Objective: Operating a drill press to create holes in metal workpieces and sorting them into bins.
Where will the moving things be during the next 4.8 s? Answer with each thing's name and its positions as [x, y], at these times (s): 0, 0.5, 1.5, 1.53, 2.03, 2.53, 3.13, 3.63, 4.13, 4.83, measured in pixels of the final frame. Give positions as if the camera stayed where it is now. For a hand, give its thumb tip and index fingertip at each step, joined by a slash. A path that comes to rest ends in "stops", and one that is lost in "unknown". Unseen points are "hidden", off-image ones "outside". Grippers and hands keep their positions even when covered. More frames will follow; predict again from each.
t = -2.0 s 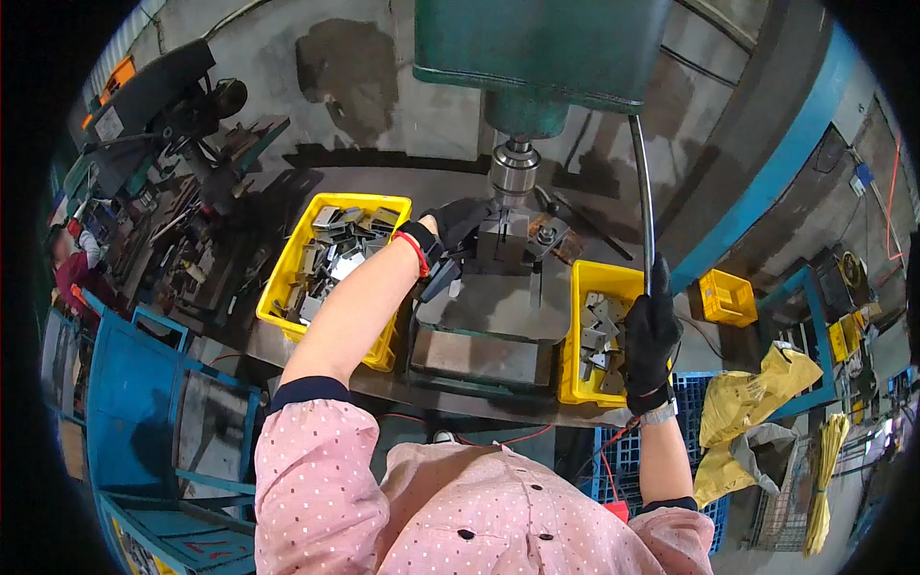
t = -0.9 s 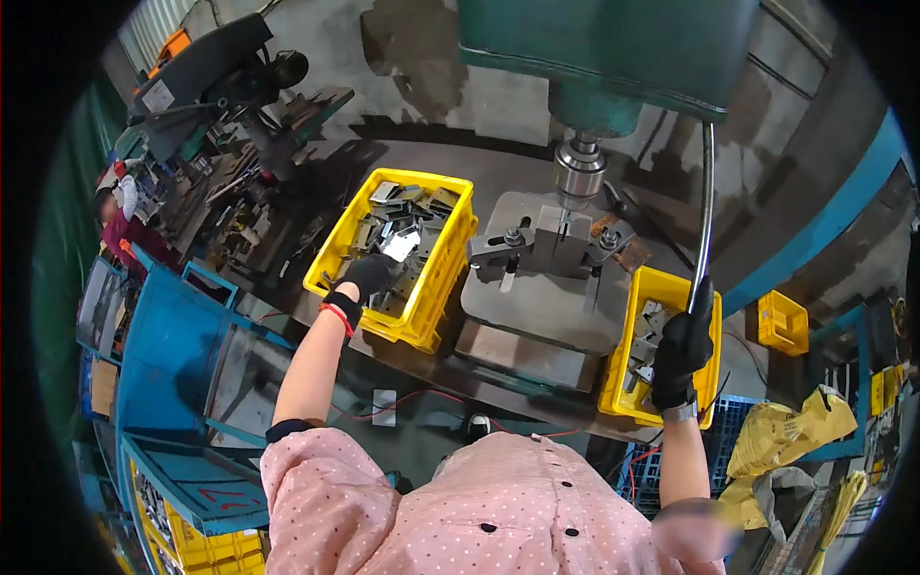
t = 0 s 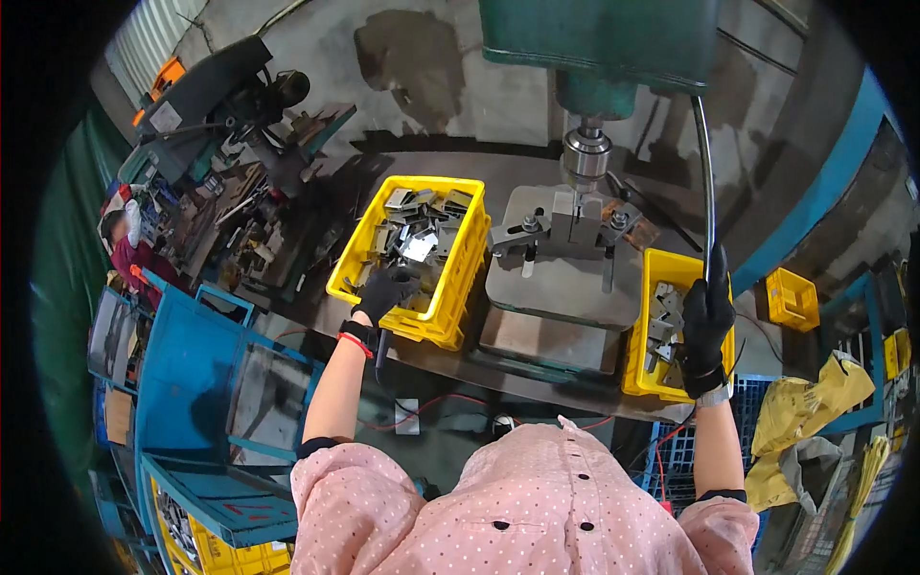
drill press feed lever with black knob: [709, 187] [711, 189] [739, 186] [739, 186] [739, 186] [739, 186] [739, 186] [742, 180] [747, 185] [712, 174]
folded metal workpiece: [578, 208] [578, 208] [578, 208] [578, 208] [571, 205] [567, 204] [683, 274] hidden hidden hidden
folded metal workpiece: [404, 283] [399, 263] [473, 264] [473, 266] [499, 288] [505, 286] [546, 251] [560, 224] [562, 219] [564, 209]
left hand: [408, 287]/[408, 280] [391, 273]/[387, 256] [474, 287]/[477, 270] [473, 289]/[477, 271] [497, 309]/[498, 296] [501, 301]/[505, 302] [542, 263]/[541, 271] [558, 248]/[548, 255] [561, 244]/[554, 246] [566, 229]/[550, 230]
right hand: [701, 284]/[713, 246] [708, 290]/[723, 250] [653, 223]/[640, 194] [647, 221]/[632, 192] [568, 188]/[563, 200] [571, 188]/[563, 186] [704, 260]/[689, 243] [774, 277]/[745, 238] [753, 303]/[752, 262] [710, 269]/[697, 258]

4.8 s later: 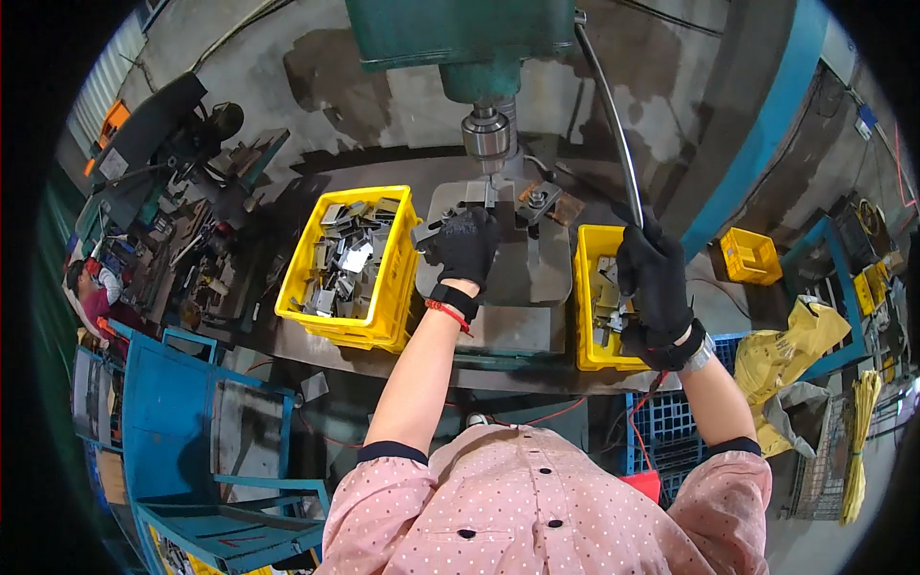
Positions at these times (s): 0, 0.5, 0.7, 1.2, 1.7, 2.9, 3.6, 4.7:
left hand: [493, 217]/[479, 220] [494, 225]/[481, 223] [487, 222]/[462, 201] [493, 220]/[466, 183] [493, 222]/[466, 183] [484, 218]/[474, 183] [487, 212]/[467, 184] [486, 184]/[500, 193]
right hand: [630, 228]/[617, 221] [626, 236]/[616, 214] [629, 236]/[617, 220] [615, 236]/[612, 216] [611, 233]/[610, 211] [622, 240]/[633, 208] [658, 228]/[664, 198] [646, 251]/[655, 206]

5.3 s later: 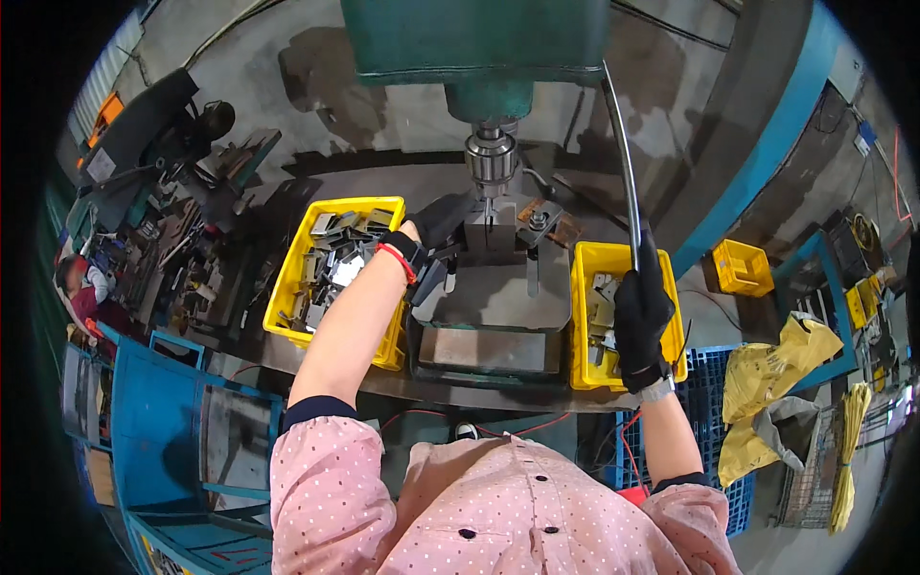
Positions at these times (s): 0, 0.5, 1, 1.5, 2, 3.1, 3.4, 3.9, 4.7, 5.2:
drill press feed lever with black knob: [627, 165] [622, 167] [621, 166] [617, 153] [617, 158] [644, 155] [643, 157] [647, 151] [644, 160] [641, 161]
folded metal workpiece: [490, 216] [488, 217] [489, 217] [485, 218] [479, 212] [487, 215] [482, 214] [486, 211] [462, 258] [486, 216]
left hand: [478, 197]/[490, 207] [475, 193]/[487, 210] [478, 195]/[489, 213] [474, 212]/[484, 205] [466, 212]/[477, 209] [481, 226]/[496, 210] [462, 242]/[489, 196] [477, 221]/[491, 206] [459, 286]/[450, 227] [484, 276]/[490, 241]
right hand: [635, 278]/[648, 239] [627, 275]/[634, 241] [622, 272]/[630, 239] [624, 271]/[633, 236] [624, 277]/[639, 237] [655, 281]/[668, 237] [657, 278]/[668, 235] [655, 275]/[667, 233] [654, 278]/[663, 237] [649, 271]/[662, 230]

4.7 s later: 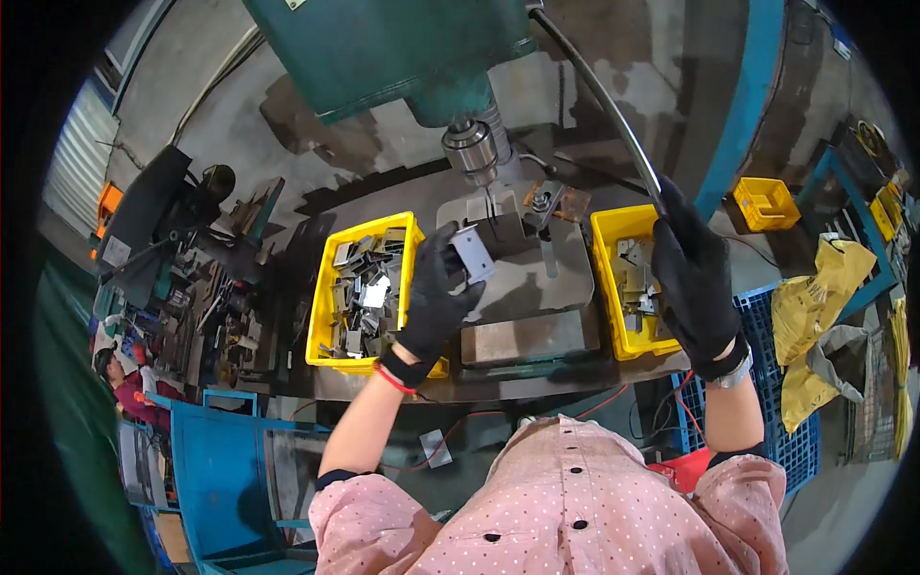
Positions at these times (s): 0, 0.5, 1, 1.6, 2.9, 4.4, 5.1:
drill press feed lever with black knob: [615, 115] [611, 116] [616, 122] [620, 125] [600, 123] [594, 122] [602, 120]
folded metal workpiece: [473, 254] [487, 209] [487, 209] [490, 211] [490, 211] [487, 207] [492, 203]
left hand: [477, 282]/[454, 229] [500, 267]/[496, 232] [503, 257]/[494, 227] [504, 256]/[495, 225] [500, 244]/[459, 207] [488, 225]/[467, 199] [492, 223]/[471, 197]
right hand: [657, 229]/[657, 186] [650, 224]/[652, 179] [655, 226]/[650, 181] [650, 222]/[652, 178] [628, 236]/[642, 189] [628, 228]/[632, 188] [635, 228]/[642, 190]

